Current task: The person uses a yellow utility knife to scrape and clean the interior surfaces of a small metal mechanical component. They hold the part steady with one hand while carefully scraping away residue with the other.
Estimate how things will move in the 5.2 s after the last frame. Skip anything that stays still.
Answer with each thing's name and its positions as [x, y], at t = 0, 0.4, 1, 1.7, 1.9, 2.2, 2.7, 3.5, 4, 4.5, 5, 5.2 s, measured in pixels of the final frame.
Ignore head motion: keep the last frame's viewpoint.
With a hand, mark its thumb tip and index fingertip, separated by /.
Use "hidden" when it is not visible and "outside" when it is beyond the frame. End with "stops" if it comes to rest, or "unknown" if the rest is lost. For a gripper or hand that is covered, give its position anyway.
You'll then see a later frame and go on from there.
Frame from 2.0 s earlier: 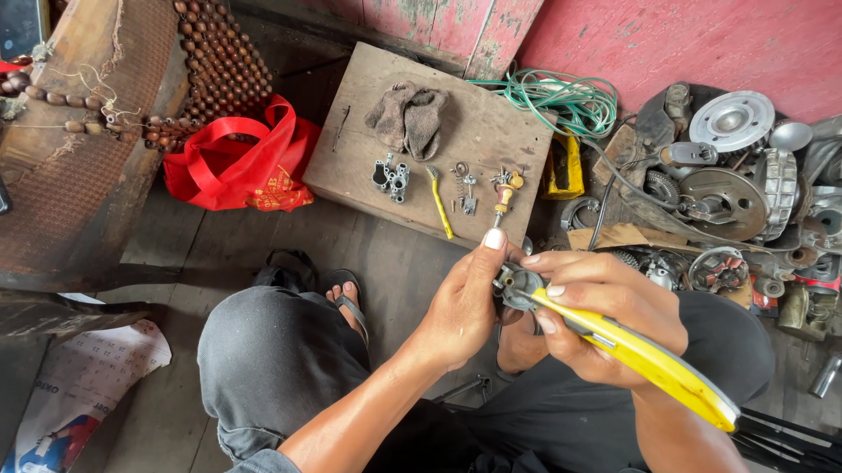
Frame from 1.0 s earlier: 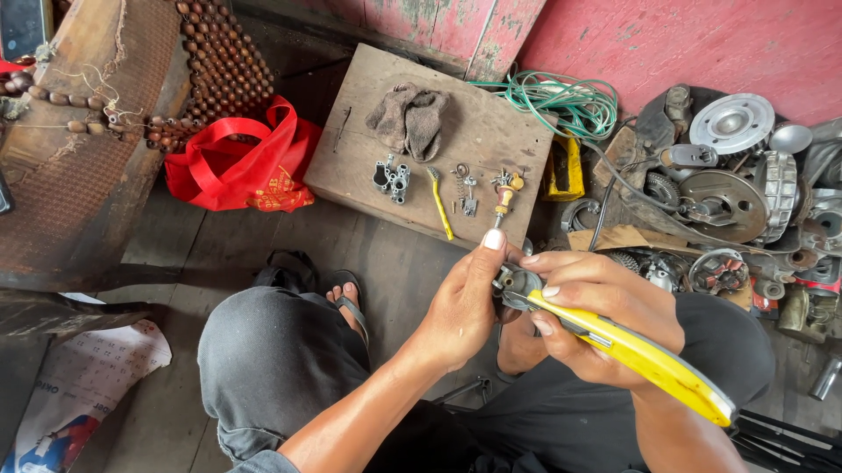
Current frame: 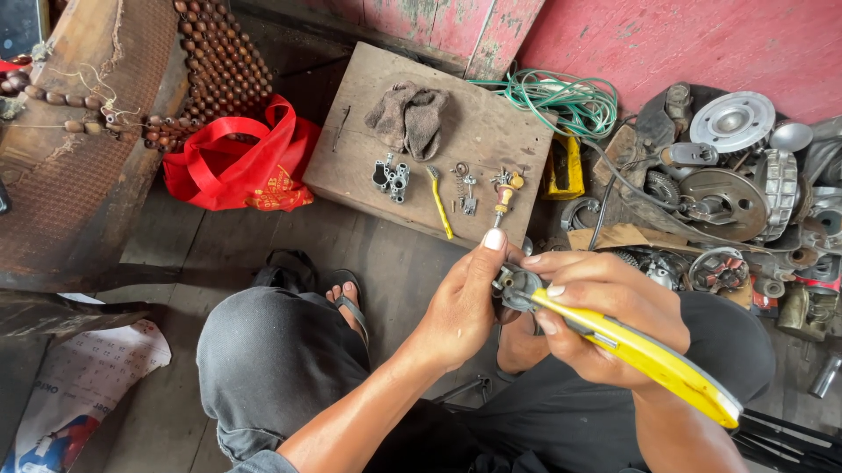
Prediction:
yellow utility knife: [642, 351] [639, 362] [644, 367] [640, 368] [643, 366] [644, 359] [651, 356] [645, 365] [645, 365] [645, 362] [685, 356] [695, 356]
small gray metal carburetor bowl: [520, 286] [518, 287] [519, 288] [519, 289] [520, 289] [518, 293] [524, 299] stops
left hand: [495, 232]/[523, 283] [495, 232]/[528, 284] [495, 233]/[529, 281] [495, 233]/[527, 283] [496, 234]/[529, 283] [501, 233]/[527, 290] [505, 235]/[528, 295] [508, 236]/[534, 293] [509, 240]/[536, 296] [513, 237]/[528, 303] [505, 237]/[540, 285] [508, 239]/[543, 291]
right hand: [545, 312]/[556, 299] [544, 320]/[555, 307] [553, 318]/[570, 306] [555, 314]/[573, 305] [557, 316]/[574, 304] [558, 310]/[573, 299] [556, 306]/[573, 296] [560, 312]/[573, 304] [560, 312]/[571, 303] [552, 317]/[565, 307] [583, 323]/[594, 303] [593, 327]/[604, 306]

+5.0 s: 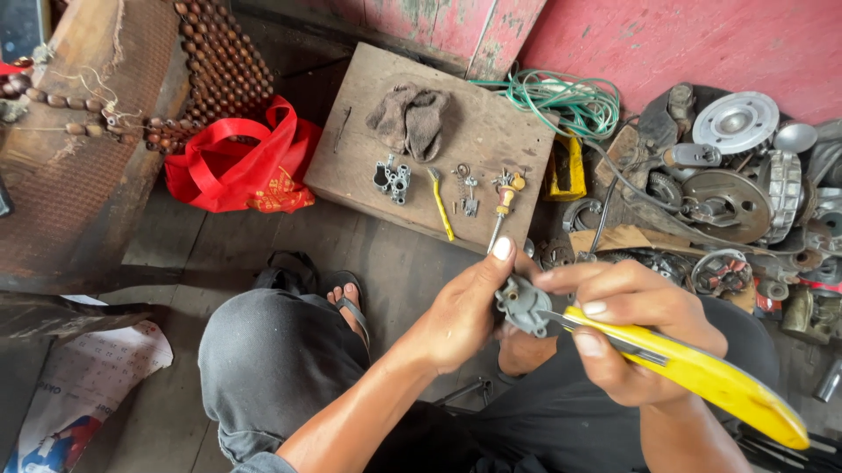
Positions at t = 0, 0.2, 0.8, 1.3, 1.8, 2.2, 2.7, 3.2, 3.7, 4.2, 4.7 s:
yellow utility knife: [687, 365] [697, 366] [671, 354] [683, 356] [681, 353] [674, 368] [635, 390] [636, 385] [649, 379] [648, 375] [682, 364]
right hand: [583, 330]/[595, 311] [594, 334]/[605, 313] [568, 309]/[586, 297] [570, 308]/[584, 294] [570, 309]/[584, 294] [569, 315]/[588, 302] [555, 328]/[568, 317] [566, 319]/[576, 314] [568, 310]/[582, 306] [560, 308]/[574, 302] [579, 306]/[594, 298]

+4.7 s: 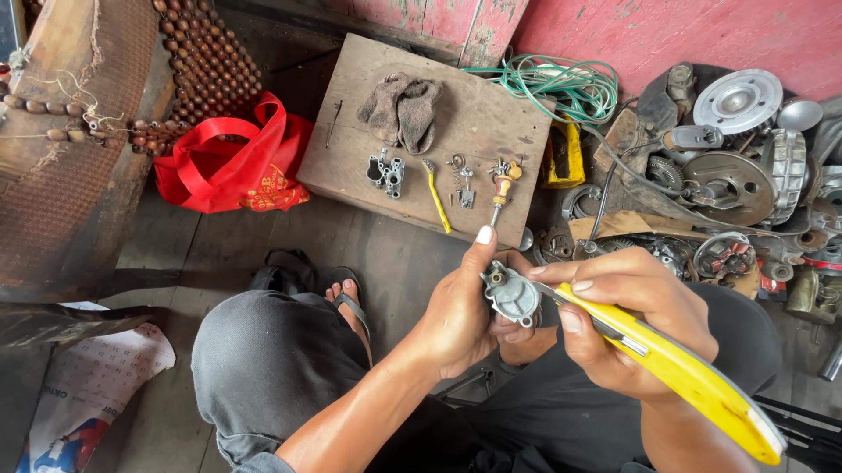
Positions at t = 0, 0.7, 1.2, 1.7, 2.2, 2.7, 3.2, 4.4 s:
yellow utility knife: [675, 364] [622, 388] [627, 386] [695, 368] [687, 364] [671, 356] [655, 345] [658, 340]
right hand: [568, 304]/[583, 295] [539, 317]/[552, 306] [538, 317]/[552, 304] [574, 321]/[586, 307] [576, 321]/[588, 302] [560, 316]/[576, 299] [548, 303]/[561, 290] [546, 301]/[561, 292]

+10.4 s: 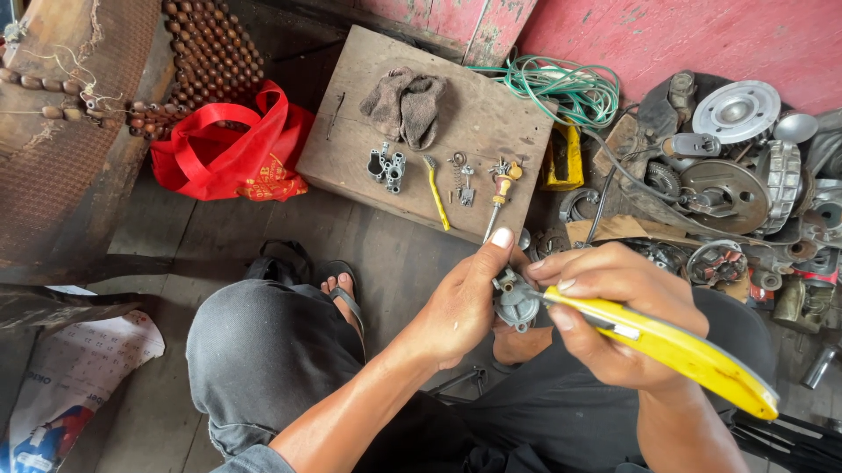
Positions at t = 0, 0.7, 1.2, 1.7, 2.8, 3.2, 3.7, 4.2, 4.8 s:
yellow utility knife: [663, 342] [685, 333] [687, 333] [655, 345] [643, 355] [638, 349] [631, 353] [619, 362] [630, 360]
small gray metal carburetor bowl: [516, 300] [508, 298] [515, 290] [519, 279] stops
left hand: [503, 229]/[533, 294] [498, 223]/[530, 294] [495, 220]/[533, 280] [492, 221]/[532, 264] [486, 223]/[525, 261] [487, 223]/[528, 262] [489, 224]/[531, 264] [488, 224]/[531, 266] [489, 224]/[530, 272]
right hand: [557, 305]/[566, 291] [594, 302]/[603, 275] [591, 303]/[598, 277] [552, 305]/[568, 288] [551, 302]/[563, 291] [544, 298]/[554, 287] [543, 300]/[556, 287] [541, 303]/[552, 290] [542, 307]/[553, 294]

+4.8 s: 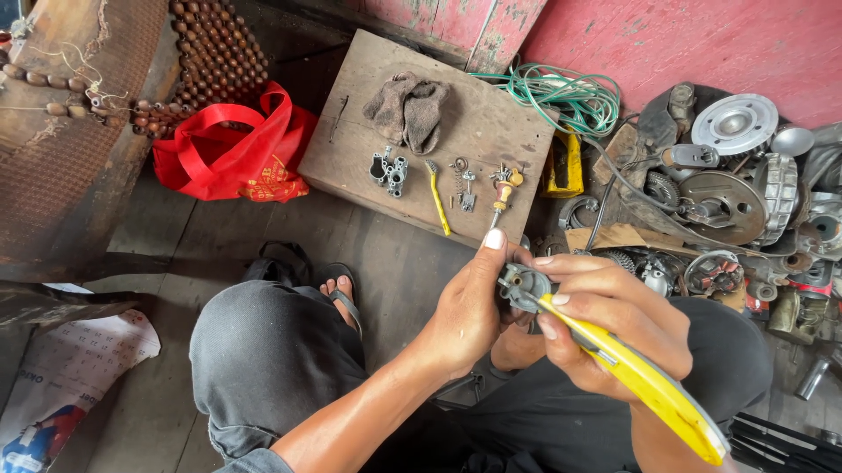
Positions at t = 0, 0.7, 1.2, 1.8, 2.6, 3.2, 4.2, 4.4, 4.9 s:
yellow utility knife: [637, 371] [632, 374] [632, 374] [639, 371] [637, 372] [692, 349] [659, 363] [659, 355] [660, 362]
left hand: [495, 231]/[535, 280] [495, 232]/[533, 277] [497, 233]/[533, 278] [498, 233]/[534, 281] [501, 234]/[537, 282] [499, 234]/[541, 283] [507, 244]/[536, 275] stops
right hand: [548, 316]/[560, 303] [543, 326]/[554, 311] [545, 323]/[555, 310] [549, 320]/[559, 309] [548, 325]/[559, 311] [603, 325]/[606, 302] [561, 320]/[569, 308] stops

